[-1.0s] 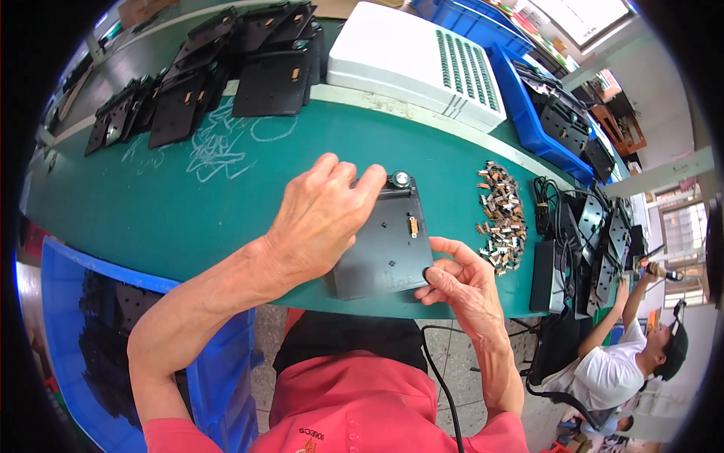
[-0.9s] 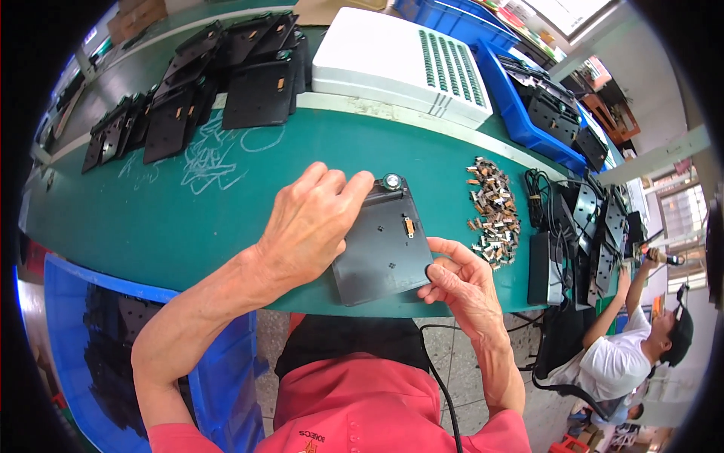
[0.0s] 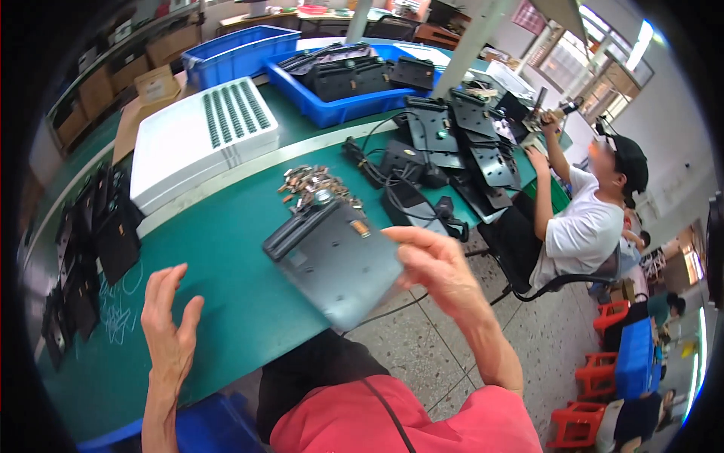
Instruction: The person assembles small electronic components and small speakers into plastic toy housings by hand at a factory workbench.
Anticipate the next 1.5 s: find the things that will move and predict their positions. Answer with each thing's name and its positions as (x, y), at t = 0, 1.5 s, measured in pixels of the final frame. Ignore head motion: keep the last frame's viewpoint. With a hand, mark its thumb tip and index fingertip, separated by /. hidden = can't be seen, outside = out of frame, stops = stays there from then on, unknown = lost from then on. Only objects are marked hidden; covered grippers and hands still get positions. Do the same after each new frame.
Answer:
black plastic housing plate: (336, 260) (499, 131)
right hand: (400, 252)/(383, 236) (519, 140)/(516, 136)

